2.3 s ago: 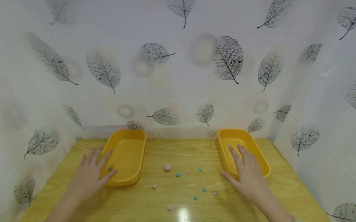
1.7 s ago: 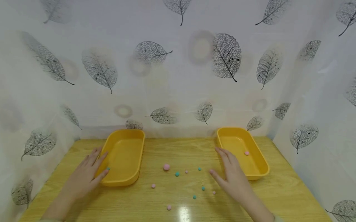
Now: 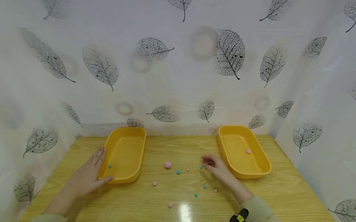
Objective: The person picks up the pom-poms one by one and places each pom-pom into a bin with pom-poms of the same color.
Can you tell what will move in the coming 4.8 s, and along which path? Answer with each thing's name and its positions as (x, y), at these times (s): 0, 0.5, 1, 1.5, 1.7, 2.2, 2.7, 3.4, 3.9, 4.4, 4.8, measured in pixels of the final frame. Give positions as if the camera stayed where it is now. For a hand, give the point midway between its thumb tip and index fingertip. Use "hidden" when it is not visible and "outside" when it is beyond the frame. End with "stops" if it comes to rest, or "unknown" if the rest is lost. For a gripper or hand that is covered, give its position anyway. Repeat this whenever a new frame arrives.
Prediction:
small teal pom-pom: (201, 166) (201, 166) (201, 167) (200, 166) (201, 166) (199, 162) (183, 153) (158, 142) (141, 139) (131, 140) (128, 144)
right hand: (202, 161) (201, 166) (200, 168) (201, 168) (201, 167) (199, 162) (183, 153) (160, 140) (143, 138) (134, 140) (130, 144)

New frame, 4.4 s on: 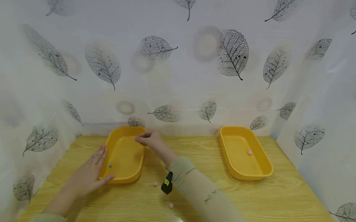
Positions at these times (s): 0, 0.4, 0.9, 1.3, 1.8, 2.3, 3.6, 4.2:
small teal pom-pom: (136, 140) (133, 144) (115, 160) stops
right hand: (135, 139) (131, 143) (132, 142) (136, 140) (154, 140) (170, 146) (179, 165) (178, 171)

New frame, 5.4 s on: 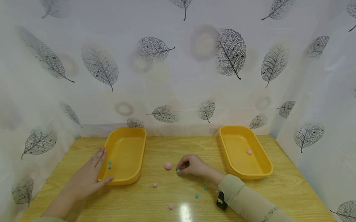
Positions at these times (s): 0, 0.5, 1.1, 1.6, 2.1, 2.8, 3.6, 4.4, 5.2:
larger teal pom-pom: (179, 171) (178, 169) (173, 160) (164, 152) (153, 148) (137, 144) (129, 147) (130, 161) (130, 161)
right hand: (177, 173) (177, 170) (172, 160) (162, 152) (152, 148) (136, 144) (128, 148) (128, 146) (134, 145)

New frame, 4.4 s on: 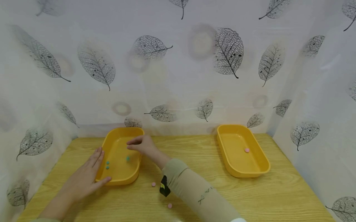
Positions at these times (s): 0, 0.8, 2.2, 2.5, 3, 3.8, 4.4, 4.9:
right hand: (126, 146) (132, 145) (168, 146) (176, 146) (189, 148) (197, 162) (201, 172) (202, 178)

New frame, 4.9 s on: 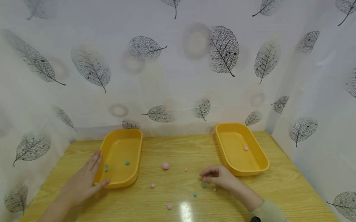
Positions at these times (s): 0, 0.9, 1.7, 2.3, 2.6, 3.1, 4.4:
small teal pom-pom: (204, 186) (203, 186) (203, 186) (203, 185) (203, 184) (200, 181) (172, 164)
right hand: (201, 178) (202, 186) (202, 188) (201, 187) (201, 187) (199, 181) (170, 164)

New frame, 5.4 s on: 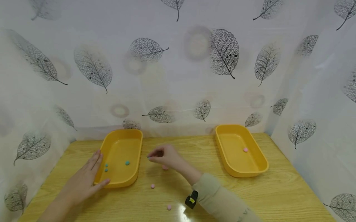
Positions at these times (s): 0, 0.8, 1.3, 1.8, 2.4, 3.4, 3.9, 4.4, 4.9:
small teal pom-pom: (149, 158) (137, 156) (132, 152) (129, 147) hidden (136, 151) stops
right hand: (148, 159) (136, 157) (131, 152) (127, 146) (128, 148) (132, 147) (138, 146) (149, 149) (161, 157)

